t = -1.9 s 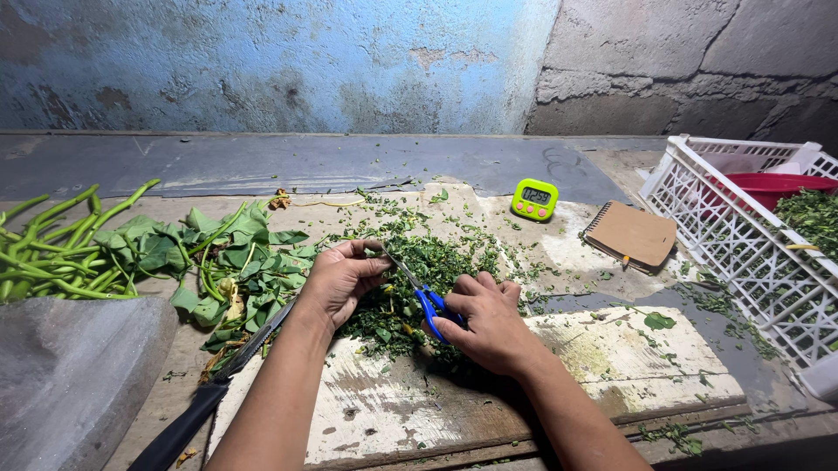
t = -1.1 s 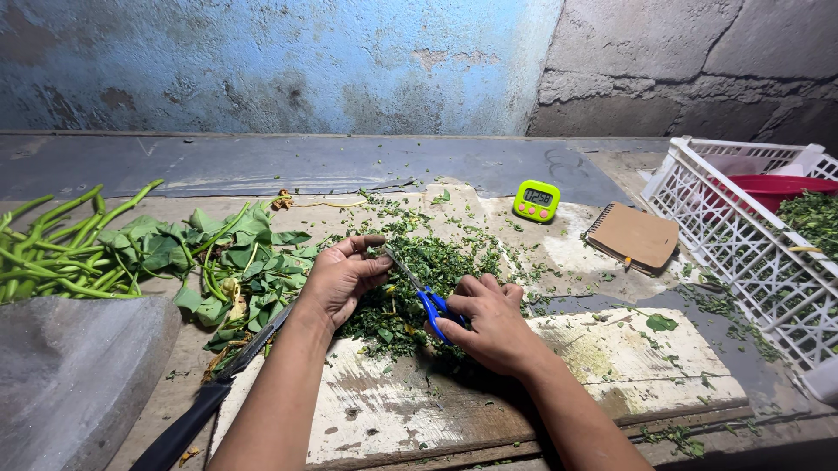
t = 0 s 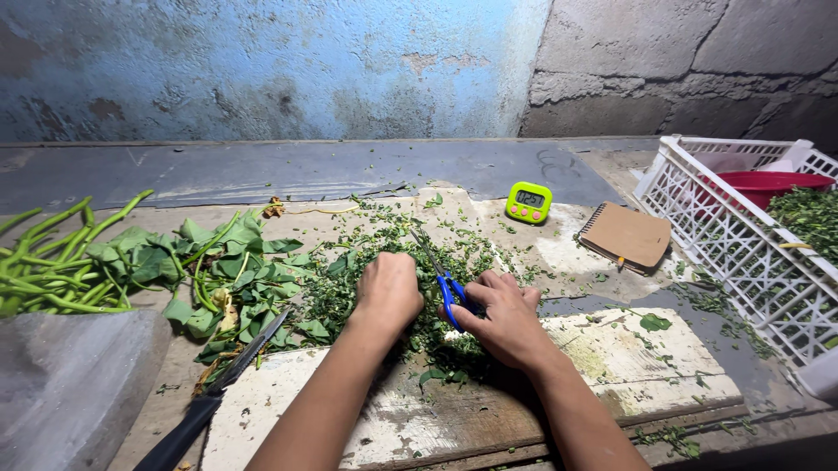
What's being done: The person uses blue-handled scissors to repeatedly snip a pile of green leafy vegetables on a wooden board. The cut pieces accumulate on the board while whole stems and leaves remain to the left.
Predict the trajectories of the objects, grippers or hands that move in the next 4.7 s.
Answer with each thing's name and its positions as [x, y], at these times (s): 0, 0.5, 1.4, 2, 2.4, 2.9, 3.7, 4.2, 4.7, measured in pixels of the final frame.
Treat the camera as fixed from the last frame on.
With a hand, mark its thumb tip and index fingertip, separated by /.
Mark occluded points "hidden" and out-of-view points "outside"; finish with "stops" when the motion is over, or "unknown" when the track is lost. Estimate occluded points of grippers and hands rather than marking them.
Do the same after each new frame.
blue-handled scissors: [444, 281] [431, 290] [424, 298] [409, 298] [414, 293] stops
bunch of snipped green leaves: [390, 255] [382, 264] [379, 266] [364, 251] [371, 255] [380, 254] [384, 260] [378, 257] [383, 261]
left hand: [408, 293]/[405, 285] [382, 257]/[376, 243] [393, 268]/[385, 252] [359, 243]/[352, 236] [369, 250]/[361, 238] [373, 254]/[369, 241] [385, 256]/[380, 244] [367, 250]/[366, 237] [383, 256]/[380, 246]
right hand: [451, 317]/[464, 303] [441, 327]/[456, 306] [433, 330]/[446, 330] [421, 340]/[444, 311] [417, 330]/[443, 305] [426, 322]/[439, 318] stops

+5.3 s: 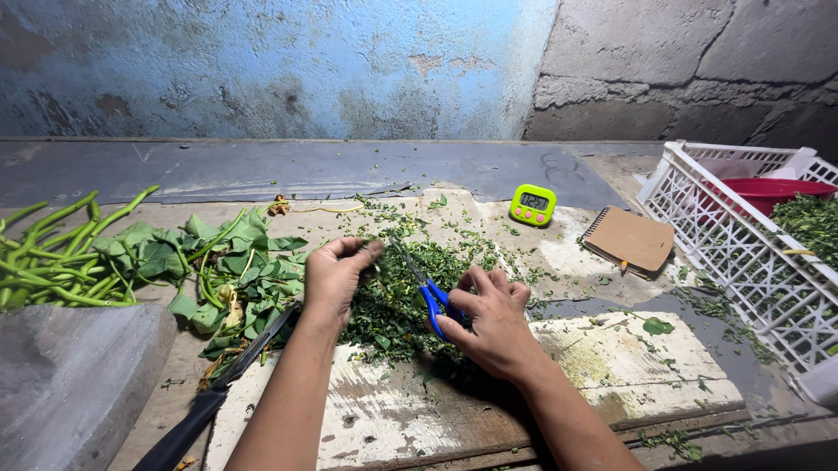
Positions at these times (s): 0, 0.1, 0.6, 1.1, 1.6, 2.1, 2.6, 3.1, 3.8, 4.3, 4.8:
blue-handled scissors: [429, 289] [435, 287] [446, 274] [445, 277] [431, 292] stops
bunch of snipped green leaves: [381, 264] [377, 273] [403, 300] [411, 283] [386, 242] [390, 246] [387, 244] [384, 243] [385, 246] [383, 246] [385, 256]
left hand: [381, 244]/[376, 241] [368, 242]/[362, 246] [425, 272]/[389, 244] [416, 288]/[418, 267] [394, 251]/[383, 229] [393, 258]/[388, 238] [383, 249]/[378, 237] [378, 246]/[375, 235] [377, 248]/[375, 240] [377, 247]/[373, 237] [386, 252]/[383, 245]
right hand: [439, 324]/[450, 316] [440, 325]/[452, 300] [443, 309]/[457, 296] [443, 311]/[455, 296] [437, 329]/[454, 310] [435, 331]/[449, 317] [437, 322]/[457, 327] [433, 331]/[447, 316] [434, 323]/[451, 329] [434, 333]/[450, 313] [436, 324]/[451, 328]

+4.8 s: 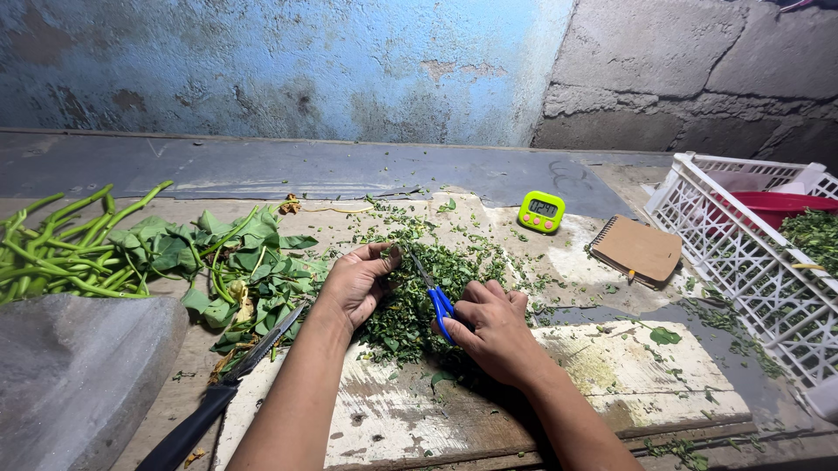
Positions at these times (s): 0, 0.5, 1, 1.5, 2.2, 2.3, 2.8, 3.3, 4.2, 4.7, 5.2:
left hand: [396, 255]/[393, 247] [395, 257]/[391, 249] [382, 252]/[380, 235] [391, 256]/[391, 243] [390, 256]/[390, 246] [390, 257]/[389, 246] [380, 250]/[376, 238] [392, 254]/[391, 243] [384, 252]/[382, 239] [396, 257]/[396, 249] [387, 256]/[388, 241]
right hand: [444, 326]/[459, 331] [445, 326]/[464, 333] [443, 332]/[457, 313] [441, 335]/[457, 318] [442, 329]/[462, 334] [442, 330]/[463, 336] [445, 329]/[461, 319] [442, 328]/[461, 320] [438, 334]/[457, 313] [438, 334]/[451, 317] [443, 327]/[456, 326]

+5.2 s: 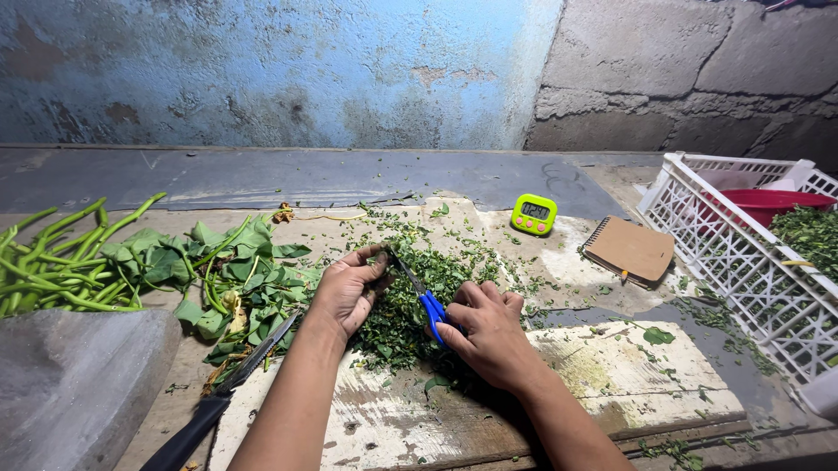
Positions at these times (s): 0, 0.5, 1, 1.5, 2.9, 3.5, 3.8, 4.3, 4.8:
bunch of snipped green leaves: [388, 259] [389, 257] [388, 263] [391, 260] [396, 267] [408, 273] [407, 270] stops
left hand: [382, 262]/[382, 247] [385, 261]/[385, 246] [384, 263]/[381, 248] [381, 261]/[387, 242] [391, 252]/[406, 256] [407, 269]/[413, 255] [407, 265]/[413, 261] [397, 258]/[402, 253] [403, 264]/[405, 257]
right hand: [437, 331]/[450, 330] [433, 343]/[450, 316] [437, 333]/[453, 336] [435, 349]/[435, 346] [436, 343]/[442, 345] [436, 337]/[450, 349] [438, 332]/[449, 349] [435, 329]/[440, 336] [437, 330]/[446, 334]

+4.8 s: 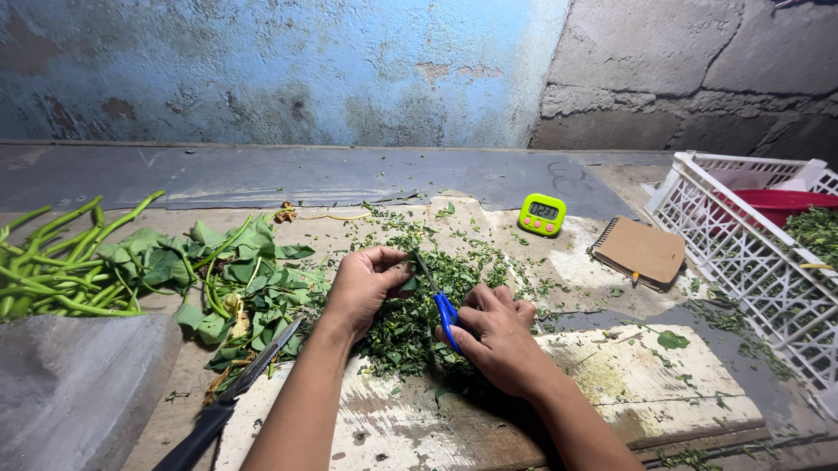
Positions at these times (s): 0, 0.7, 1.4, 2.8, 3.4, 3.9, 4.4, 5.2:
left hand: [410, 267]/[411, 259] [405, 268]/[406, 262] [403, 268]/[403, 261] [393, 259]/[396, 253] [396, 266]/[396, 256] [387, 257]/[389, 249] [397, 263]/[399, 252] [401, 266]/[398, 254]

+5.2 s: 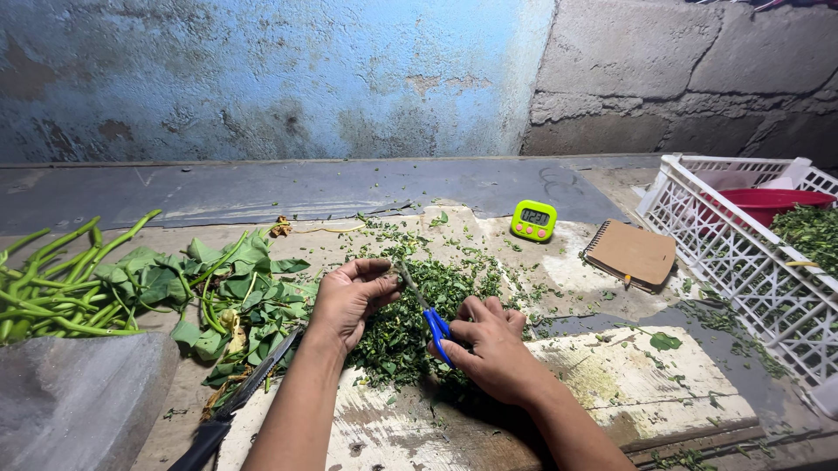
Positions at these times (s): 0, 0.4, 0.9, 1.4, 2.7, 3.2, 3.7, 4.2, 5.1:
blue-handled scissors: [431, 315] [431, 314] [431, 316] [430, 316] [468, 281] [474, 276] [480, 274] [460, 293] [438, 313]
bunch of snipped green leaves: [397, 275] [396, 276] [396, 274] [392, 274] [411, 317] [423, 294] [434, 280] [432, 296] [413, 275]
left hand: [391, 277]/[388, 265] [389, 277]/[390, 266] [386, 274]/[385, 263] [386, 275]/[380, 267] [393, 343]/[343, 293] [395, 313]/[394, 272] [465, 314]/[432, 282] [422, 299]/[429, 272] [387, 288]/[384, 236]
right hand: [440, 350]/[445, 349] [442, 346]/[444, 348] [438, 352]/[452, 343] [440, 349]/[448, 353] [467, 312]/[474, 308] [471, 306]/[480, 309] [476, 303]/[479, 304] [463, 324]/[473, 321] [449, 344]/[467, 349]

